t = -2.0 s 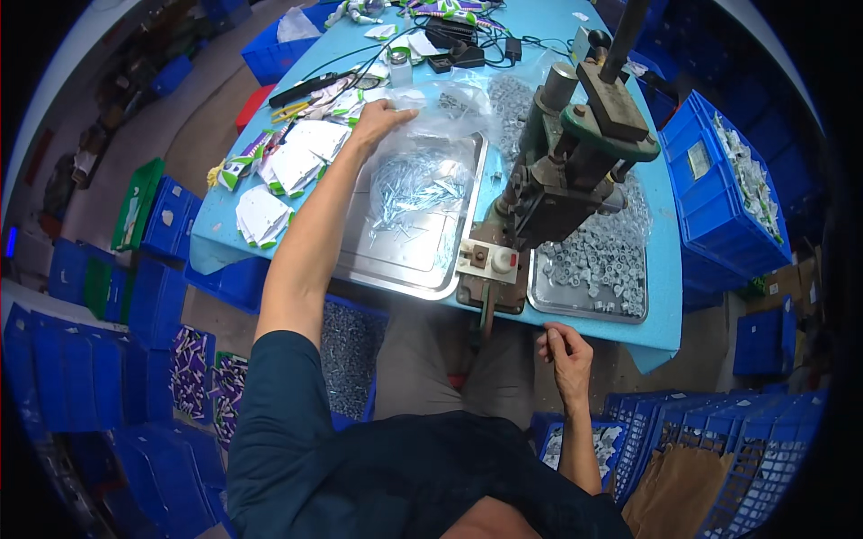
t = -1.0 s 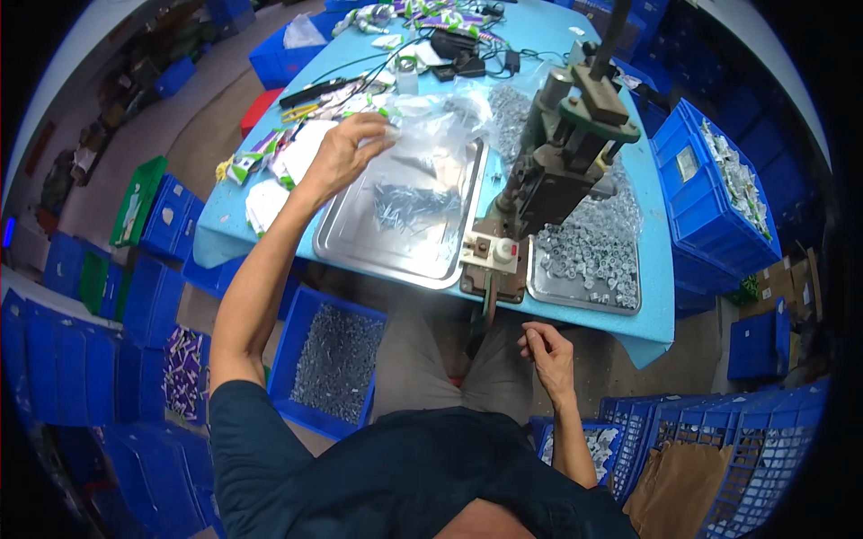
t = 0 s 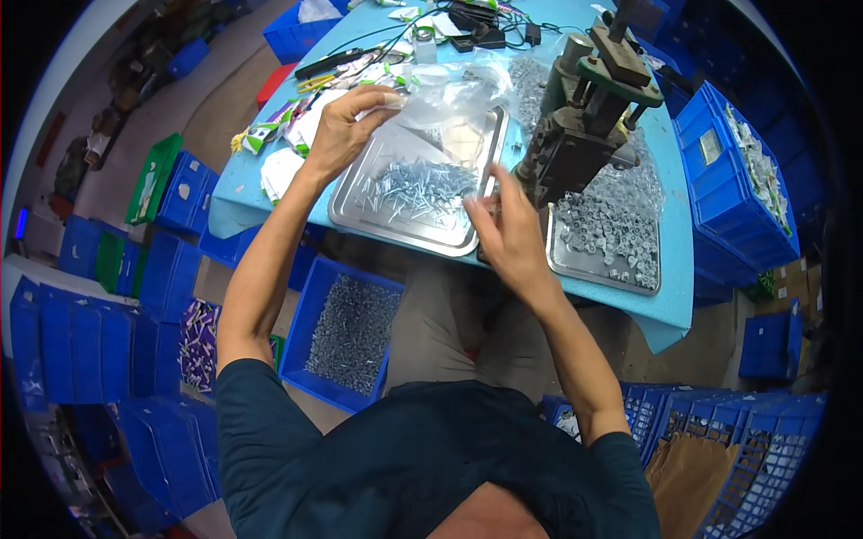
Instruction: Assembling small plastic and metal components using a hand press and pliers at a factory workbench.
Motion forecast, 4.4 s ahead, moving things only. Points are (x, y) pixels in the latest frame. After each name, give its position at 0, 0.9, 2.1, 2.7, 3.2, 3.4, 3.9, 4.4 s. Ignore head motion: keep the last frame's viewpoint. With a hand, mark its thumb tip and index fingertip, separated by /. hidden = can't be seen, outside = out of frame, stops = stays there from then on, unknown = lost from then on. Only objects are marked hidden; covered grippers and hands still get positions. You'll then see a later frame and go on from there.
clear plastic bag with white label: (442, 121) (398, 102) (334, 146) (359, 192) (375, 193) (384, 185) (376, 257) (352, 349)
crumpled clear plastic bag: (475, 78) (475, 78) (475, 78) (473, 75) (471, 83) (478, 77) (465, 85) (456, 92)
left hand: (394, 113)/(401, 100) (360, 117)/(357, 97) (295, 165)/(303, 142) (304, 198)/(317, 178) (322, 187)/(339, 173) (333, 176)/(349, 163) (322, 244)/(340, 228) (333, 367)/(330, 349)
right hand: (472, 206)/(494, 171) (448, 103)/(448, 102) (382, 108)/(405, 103) (500, 115)/(517, 73) (515, 84)/(518, 89) (513, 80)/(517, 85) (499, 103)/(514, 90) (421, 317)/(413, 311)

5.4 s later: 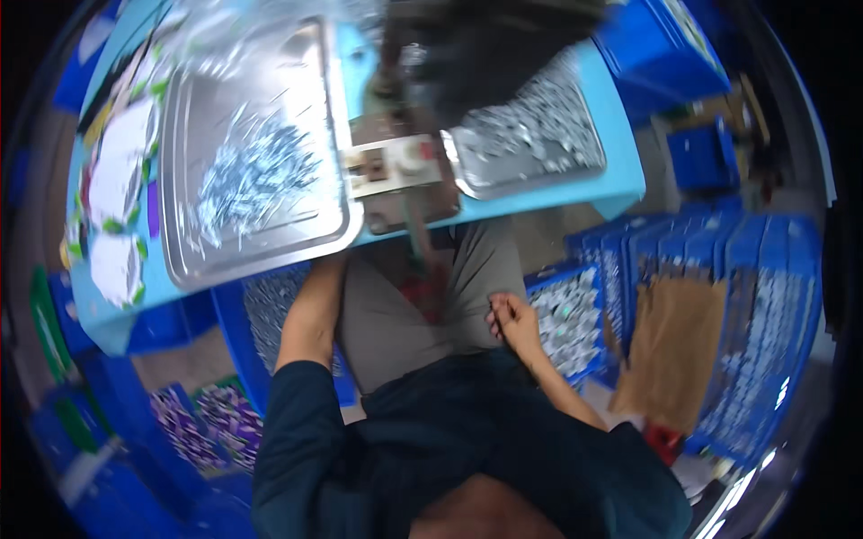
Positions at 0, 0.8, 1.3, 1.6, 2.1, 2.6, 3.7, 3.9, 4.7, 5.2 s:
red plastic stool: (426, 294) (426, 294) (426, 294) (426, 294) (426, 294) (426, 294) hidden hidden hidden (396, 291)
left hand: (353, 213)/(355, 202) (421, 284)/(409, 261) (338, 346)/(326, 326) (264, 179)/(243, 139) (282, 180)/(278, 170) (280, 187)/(291, 165) (374, 307)/(373, 301) (439, 308)/(438, 298) (400, 337)/(397, 316) (374, 374)/(373, 367)
right hand: (495, 305)/(489, 300) (434, 163)/(431, 155) (427, 188)/(419, 177) (437, 233)/(432, 224) (461, 289)/(455, 284) (468, 273)/(453, 263) (406, 263)/(404, 264) (418, 294)/(414, 289) (387, 296)/(389, 292) (385, 329)/(393, 332)

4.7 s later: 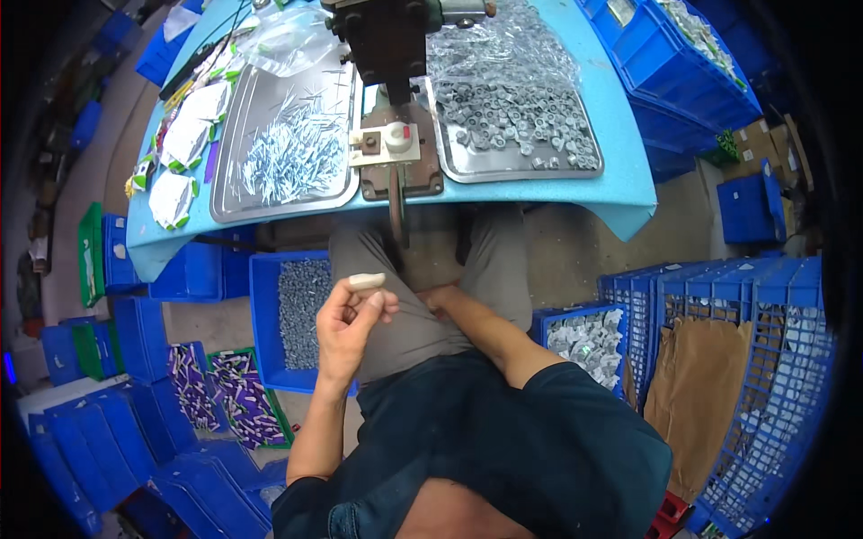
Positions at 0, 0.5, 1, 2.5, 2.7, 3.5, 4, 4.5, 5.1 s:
red plastic stool: hidden (426, 303) (443, 296) (432, 308) stops
small metal pin: hidden hidden hidden (362, 164) (366, 160) (394, 130) (404, 128) (415, 132) (328, 195)
small grey plastic ring: hidden hidden hidden hidden (482, 135) (402, 136) (407, 135) (416, 138) (332, 198)
left hand: (379, 297)/(381, 280) (357, 336)/(358, 331) (420, 313)/(423, 308) (351, 172)/(357, 164) (352, 167)/(362, 161) (390, 128)/(392, 126) (401, 132)/(395, 130) (412, 135)/(403, 132) (319, 192)/(321, 188)
right hand: (413, 308)/(417, 305) (405, 339)/(412, 344) (429, 339)/(417, 324) (534, 161)/(536, 153) (486, 136)/(484, 130) (405, 146)/(407, 127) (407, 146)/(405, 131) outside (505, 155)/(499, 133)

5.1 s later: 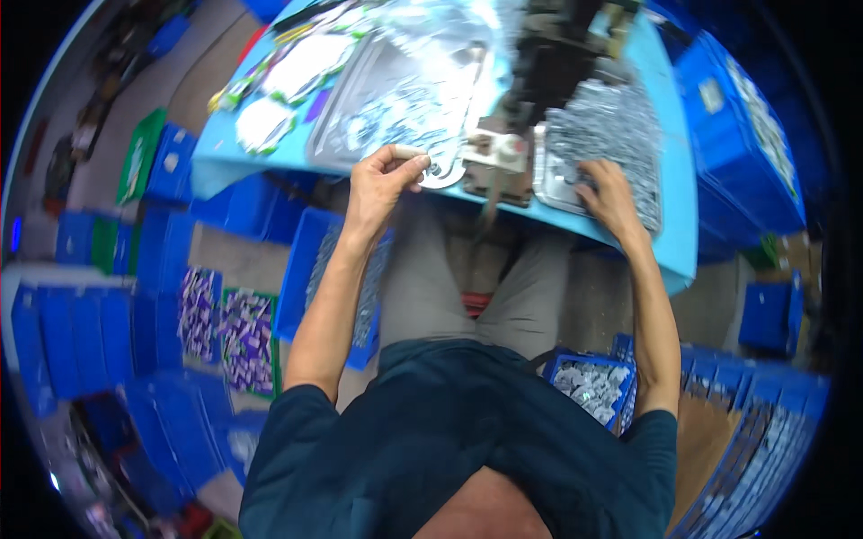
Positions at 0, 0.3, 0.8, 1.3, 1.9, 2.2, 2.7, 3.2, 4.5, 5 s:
brass-coloured press lever: hidden hidden hidden (600, 34) (600, 34) (600, 34) (600, 34) (600, 34) (600, 34) (617, 46)
small metal pin: (431, 166) (297, 220) hidden hidden hidden hidden hidden hidden hidden hidden
small grey plastic ring: (434, 170) (299, 220) hidden hidden hidden hidden hidden hidden hidden hidden
small grey plastic ring: hidden hidden hidden (501, 138) (507, 138) (505, 140) (500, 150) (489, 170) (511, 141) (516, 144)
small metal pin: hidden hidden hidden hidden (409, 128) (415, 138) (451, 144) (485, 167) (510, 135) (517, 139)
left hand: (426, 160)/(426, 158) (296, 224)/(296, 214) (322, 199)/(342, 202) (417, 149)/(419, 133) (409, 131)/(408, 124) (412, 143)/(416, 131) (449, 147)/(447, 131) (481, 168)/(480, 154) (509, 141)/(499, 135) (509, 143)/(502, 139)
right hand: (582, 187)/(582, 166) (585, 184)/(585, 161) (587, 175)/(595, 165) (506, 139)/(512, 139) (510, 149)/(509, 134) (509, 150)/(509, 136) (499, 161)/(503, 148) (495, 168)/(491, 169) (515, 145)/(514, 133) (627, 6)/outside

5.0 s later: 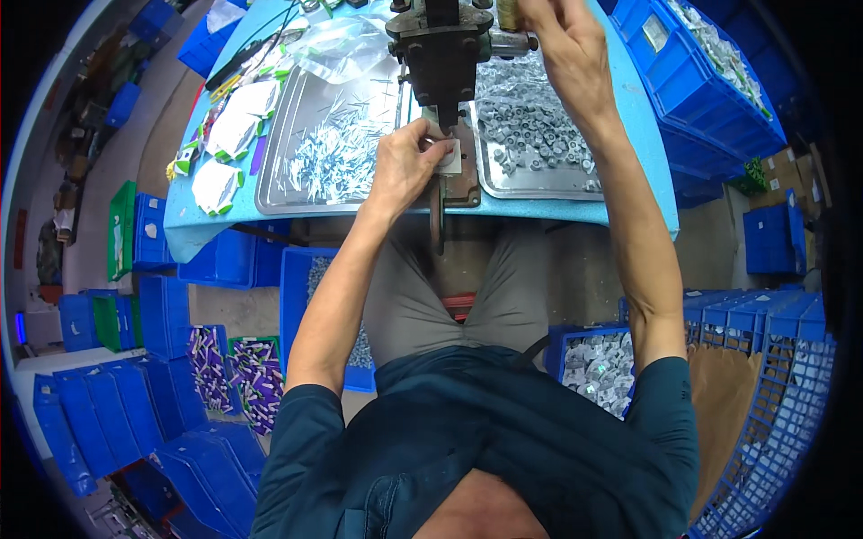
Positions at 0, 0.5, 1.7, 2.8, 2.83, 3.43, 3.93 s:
brass-coloured press lever: (510, 13) (519, 18) (490, 8) stops
small metal pin: hidden hidden hidden (429, 153) (430, 153) (434, 149) (434, 135)
left hand: (443, 146)/(436, 145) (439, 147)/(431, 145) (358, 175)/(354, 171) (424, 155)/(427, 154) (425, 155)/(428, 153) (429, 151)/(429, 145) (431, 136)/(432, 136)
right hand: outside outside (448, 146)/(447, 134) (451, 168)/(440, 149) (451, 167)/(441, 149) (452, 166)/(443, 151) (459, 174)/(440, 150)

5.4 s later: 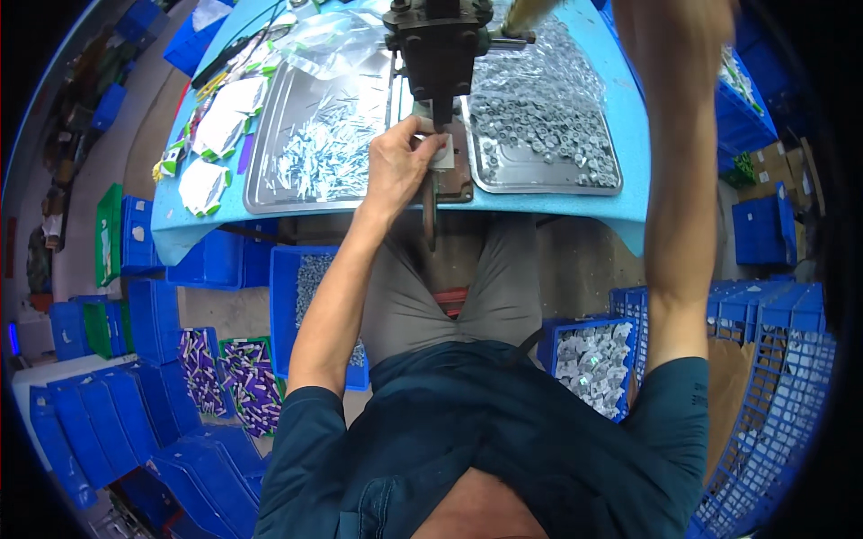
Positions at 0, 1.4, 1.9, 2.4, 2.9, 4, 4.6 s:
brass-coloured press lever: hidden (482, 2) (482, 2) (482, 2) (482, 2) (481, 9) outside
small grey plastic ring: hidden (459, 125) (424, 138) (431, 143) (425, 145) (426, 142) hidden
small metal pin: hidden (339, 164) (396, 141) (429, 133) (423, 135) (425, 136) hidden
left hand: (428, 143)/(419, 140) (337, 168)/(334, 160) (391, 142)/(395, 139) (427, 136)/(428, 135) (420, 136)/(421, 136) (415, 142)/(403, 144) (343, 166)/(335, 162)

